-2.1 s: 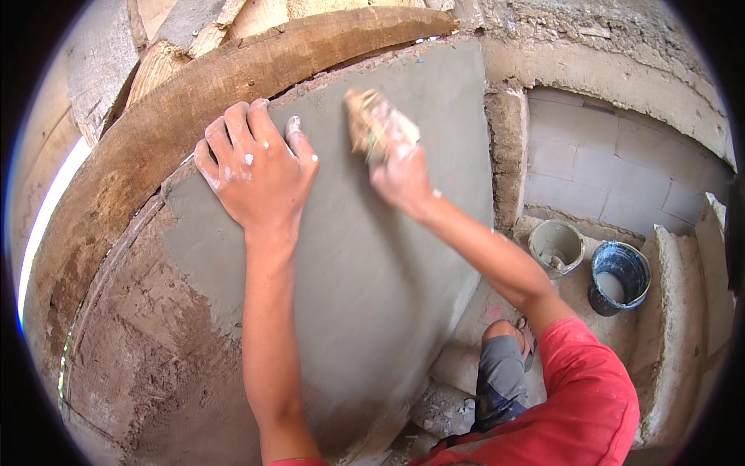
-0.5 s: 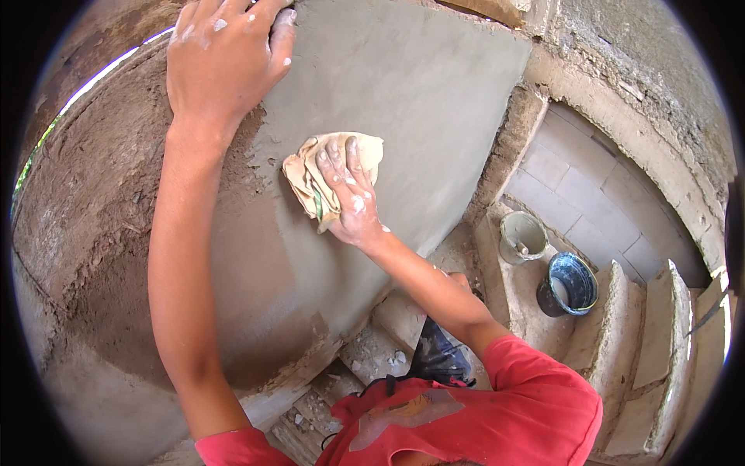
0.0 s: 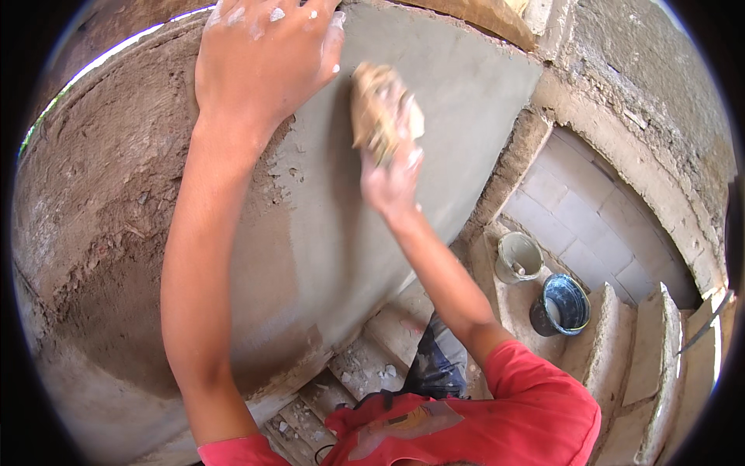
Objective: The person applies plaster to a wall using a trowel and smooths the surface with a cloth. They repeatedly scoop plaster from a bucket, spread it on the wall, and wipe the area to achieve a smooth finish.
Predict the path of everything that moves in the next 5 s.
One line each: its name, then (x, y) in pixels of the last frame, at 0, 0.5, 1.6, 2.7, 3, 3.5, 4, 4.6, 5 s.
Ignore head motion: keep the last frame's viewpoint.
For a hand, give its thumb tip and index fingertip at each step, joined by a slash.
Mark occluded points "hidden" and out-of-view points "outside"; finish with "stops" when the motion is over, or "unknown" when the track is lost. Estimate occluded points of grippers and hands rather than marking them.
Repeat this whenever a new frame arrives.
folded beige cloth: (382, 110) (458, 47) (359, 105) (359, 138) (383, 78) (363, 130) (356, 118) (343, 100) (340, 116)
left hand: (335, 11)/(330, 2) (336, 11)/(332, 2) (294, 23)/outside (321, 6)/outside (318, 11)/outside (298, 37)/(323, 5) (292, 40)/(326, 3) (281, 22)/outside (287, 12)/outside
right hand: (366, 138)/(379, 94) (423, 75)/(438, 61) (361, 142)/(361, 79) (356, 168)/(359, 108) (370, 120)/(387, 59) (359, 165)/(365, 105) (353, 158)/(362, 94) (337, 151)/(344, 75) (336, 163)/(339, 93)

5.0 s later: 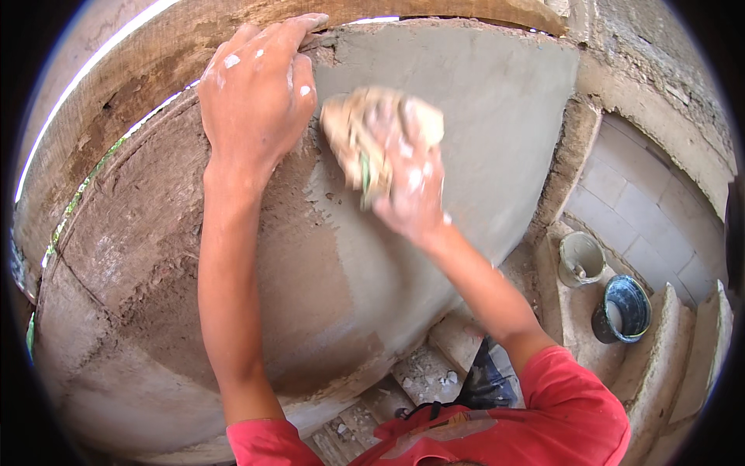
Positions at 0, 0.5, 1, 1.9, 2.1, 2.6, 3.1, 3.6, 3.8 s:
folded beige cloth: (376, 136) (371, 198) (375, 139) (383, 127) (395, 220) (395, 167) (399, 170) (432, 121) (425, 194)
left hand: (293, 55)/(317, 19) (300, 46)/(318, 16) (312, 47)/(333, 17) (326, 31)/(322, 27) (334, 30)/(329, 30) (331, 26)/(320, 42) (325, 32)/(312, 42) (318, 39)/(315, 35) (315, 37)/(317, 32)
right hand: (380, 181)/(369, 116) (377, 219)/(359, 176) (372, 178)/(364, 116) (374, 170)/(373, 112) (384, 220)/(385, 180) (391, 188)/(385, 150) (383, 211)/(387, 175) (405, 160)/(415, 125) (410, 202)/(417, 174)

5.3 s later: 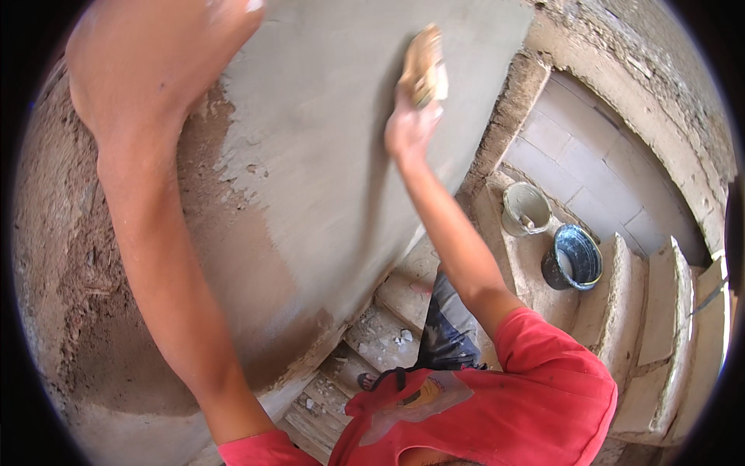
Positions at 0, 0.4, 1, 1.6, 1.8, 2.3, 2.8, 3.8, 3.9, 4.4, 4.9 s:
folded beige cloth: (425, 68) (435, 16) (334, 100) (475, 10) (369, 79) (392, 263) (393, 310) (405, 323) (409, 316) (448, 148) (486, 15)
left hand: outside outside outside outside outside outside (365, 108)/(384, 57) (431, 55)/(449, 18) (429, 42)/(448, 4) (429, 68)/(449, 26) (426, 54)/(441, 11)
right hand: (400, 85)/(413, 73) (410, 36)/(424, 10) (316, 131)/(324, 77) (445, 22)/(461, 17) (366, 95)/(375, 52) (391, 244)/(385, 251) (388, 317)/(389, 320) (399, 326)/(400, 331) (403, 319)/(404, 324) (436, 173)/(448, 140) (458, 27)/(490, 4)

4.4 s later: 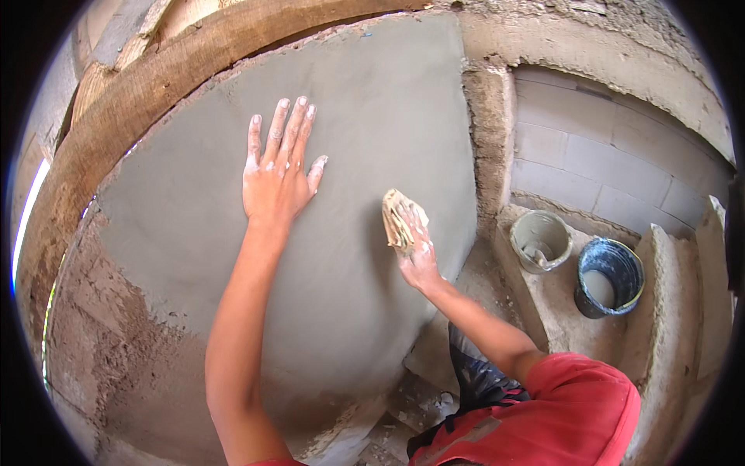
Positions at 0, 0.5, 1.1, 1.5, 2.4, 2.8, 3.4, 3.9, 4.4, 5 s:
folded beige cloth: (402, 220) (386, 55) (373, 99) (385, 137) (423, 96) (427, 49) (432, 21) (395, 51) (407, 40) (453, 16)
left hand: (321, 159)/(314, 107) (309, 148)/(297, 98) (311, 137)/(304, 87) (304, 142)/(295, 91) (308, 134)/(302, 86) (304, 136)/(300, 86) (305, 141)/(300, 91) unknown
right hand: (399, 249)/(397, 213) (365, 85)/(382, 42) (376, 116)/(370, 83) (387, 146)/(376, 116) (413, 113)/(413, 87) (413, 63)/(418, 38) (422, 25)/(432, 19) (385, 68)/(381, 42) (399, 53)/(397, 29) (426, 25)/(437, 10)

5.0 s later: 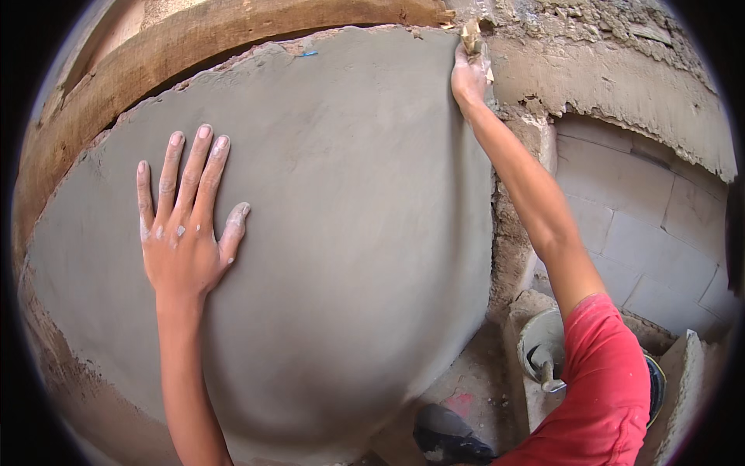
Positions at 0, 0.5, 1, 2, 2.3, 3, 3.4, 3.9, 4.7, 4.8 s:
folded beige cloth: (473, 43) (441, 52) (336, 119) (323, 241) (325, 241) (329, 241) (351, 290) (341, 286) (341, 331) (335, 298)
right hand: (436, 54)/(454, 36) (413, 72)/(427, 51) (339, 155)/(316, 123) (327, 238)/(302, 209) unknown

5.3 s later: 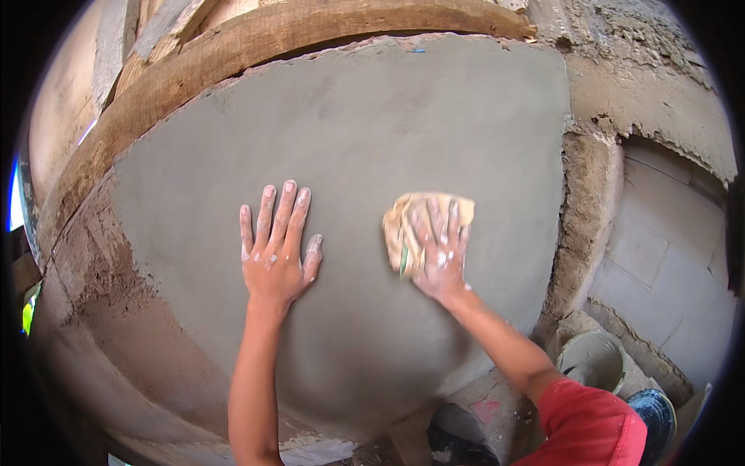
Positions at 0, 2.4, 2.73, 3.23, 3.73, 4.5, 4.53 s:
folded beige cloth: (424, 231) (445, 402) (428, 419) (429, 423) (440, 423) (479, 408) (481, 408)
right hand: (413, 252)/(414, 211) (453, 397)/(442, 395) (439, 411)/(422, 412) (440, 411)/(424, 412) (451, 411)/(434, 415) (490, 399)/(474, 401) (493, 398)/(476, 400)

